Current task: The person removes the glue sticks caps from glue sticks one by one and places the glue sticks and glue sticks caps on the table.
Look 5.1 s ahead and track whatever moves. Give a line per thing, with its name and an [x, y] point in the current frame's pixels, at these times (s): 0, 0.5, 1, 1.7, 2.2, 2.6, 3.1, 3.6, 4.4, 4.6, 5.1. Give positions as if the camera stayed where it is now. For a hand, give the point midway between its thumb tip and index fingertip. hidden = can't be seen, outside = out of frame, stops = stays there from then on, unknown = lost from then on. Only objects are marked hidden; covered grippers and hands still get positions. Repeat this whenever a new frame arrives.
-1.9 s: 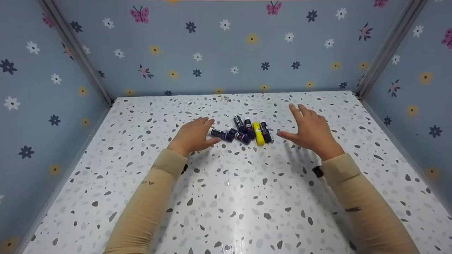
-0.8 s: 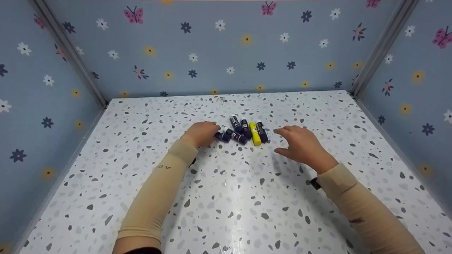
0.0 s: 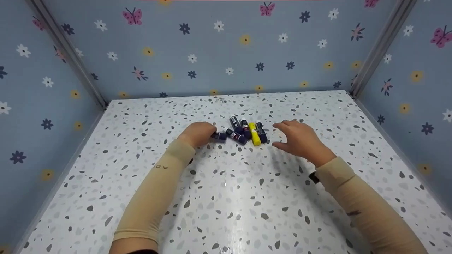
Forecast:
dark glue stick: [215, 135] [223, 124] [236, 121] [239, 124] [238, 127] [238, 129] [239, 132] [232, 134] [213, 136] [214, 137] [219, 144]
dark purple glue stick cap: [222, 137] [232, 124] [245, 121] [248, 124] [245, 127] [244, 128] [245, 131] [248, 134] [264, 135] [263, 139] [257, 160]
left hand: [207, 134] [213, 124] [225, 119] [231, 122] [228, 123] [228, 125] [229, 131] [218, 134] [202, 136] [206, 139] [218, 146]
right hand: [268, 133] [259, 120] [247, 118] [242, 124] [238, 128] [237, 130] [237, 133] [243, 134] [257, 136] [255, 139] [253, 159]

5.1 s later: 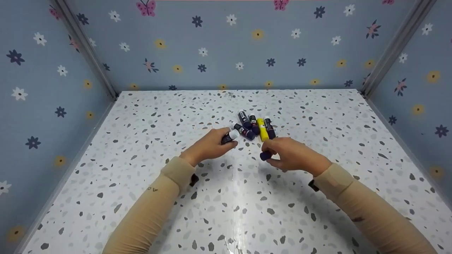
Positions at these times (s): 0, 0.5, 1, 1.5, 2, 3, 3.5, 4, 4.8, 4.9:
dark glue stick: [228, 138] [230, 138] [232, 140] [236, 149] [235, 169] [234, 176] stops
dark purple glue stick cap: [266, 155] [262, 176] [264, 181] stops
left hand: [227, 140] [227, 141] [229, 142] [234, 151] [231, 169] [231, 177] [227, 176] [221, 166] [219, 147] [219, 146]
right hand: [261, 155] [259, 175] [260, 182] [260, 182] [259, 182] [259, 182] [255, 172] [248, 141] [245, 133] [244, 134]

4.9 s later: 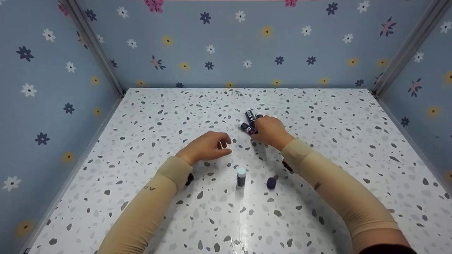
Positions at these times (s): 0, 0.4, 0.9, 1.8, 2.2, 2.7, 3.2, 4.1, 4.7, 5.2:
dark glue stick with red mark: [246, 128] [247, 129] [246, 124] [256, 122] [257, 124] [257, 124] [257, 126] [221, 120] [230, 124] [230, 123]
dark purple glue stick cap: hidden hidden hidden [265, 123] [265, 124] [265, 123] [265, 126] [292, 120] [284, 125] [278, 132]
left hand: [226, 145] [227, 136] [231, 125] [245, 116] [246, 119] [244, 121] [245, 125] [210, 122] [219, 126] [224, 126]
right hand: [251, 133] [250, 131] [251, 128] [255, 122] [255, 124] [255, 123] [255, 124] [282, 117] [275, 123] [269, 131]

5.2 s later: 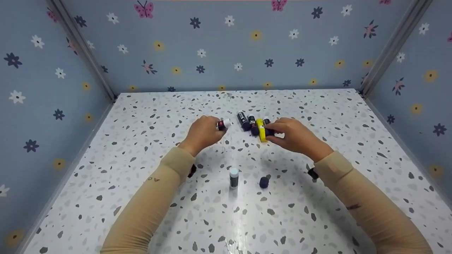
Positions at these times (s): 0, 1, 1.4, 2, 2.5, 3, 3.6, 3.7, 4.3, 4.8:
dark glue stick with red mark: [222, 125] [228, 135] [228, 137] [229, 139] [232, 150] [232, 158] stops
dark purple glue stick cap: [269, 133] [262, 159] [262, 166] stops
left hand: [216, 128] [226, 137] [225, 139] [228, 140] [228, 151] [229, 160] [229, 162] [229, 162] [221, 151] [222, 137]
right hand: [260, 132] [256, 157] [257, 164] [257, 168] [257, 168] [258, 168] [258, 168] [257, 168] [264, 146] [268, 128]

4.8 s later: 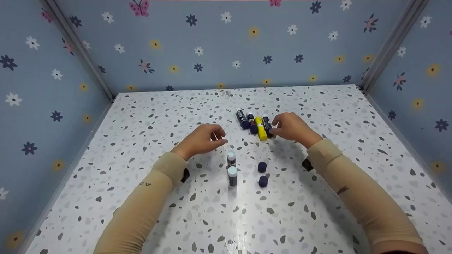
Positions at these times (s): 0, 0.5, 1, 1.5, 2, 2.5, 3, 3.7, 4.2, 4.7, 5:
dark glue stick: [267, 124] [267, 123] [266, 121] [269, 114] [257, 105] [239, 118] [238, 123] [238, 121] [239, 123] [235, 124] [219, 121]
dark purple glue stick cap: [270, 133] [270, 134] [269, 133] [274, 125] [267, 116] [245, 125] [243, 123] [248, 122] [246, 124] [248, 125] [263, 124]
left hand: [220, 137] [220, 131] [218, 132] [215, 122] [221, 108] [229, 108] [228, 115] [223, 117] [227, 122] [220, 123] [207, 122]
right hand: [267, 126] [265, 124] [263, 125] [266, 118] [257, 108] [239, 119] [236, 123] [238, 124] [236, 125] [240, 125] [252, 123]

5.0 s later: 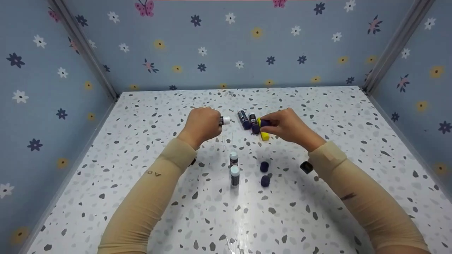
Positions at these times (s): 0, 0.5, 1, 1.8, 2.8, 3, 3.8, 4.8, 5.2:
dark glue stick: [222, 121] [225, 125] [224, 124] [225, 125] [226, 129] [228, 130] [233, 142] stops
dark purple glue stick cap: [266, 123] [262, 127] [263, 132] [263, 149] [263, 153] stops
left hand: [210, 121] [213, 125] [218, 127] [221, 126] [227, 130] [228, 130] [228, 143] [221, 141] [217, 123]
right hand: [255, 122] [254, 126] [256, 129] [257, 147] [257, 153] [257, 153] [256, 152] [258, 138] [258, 124]

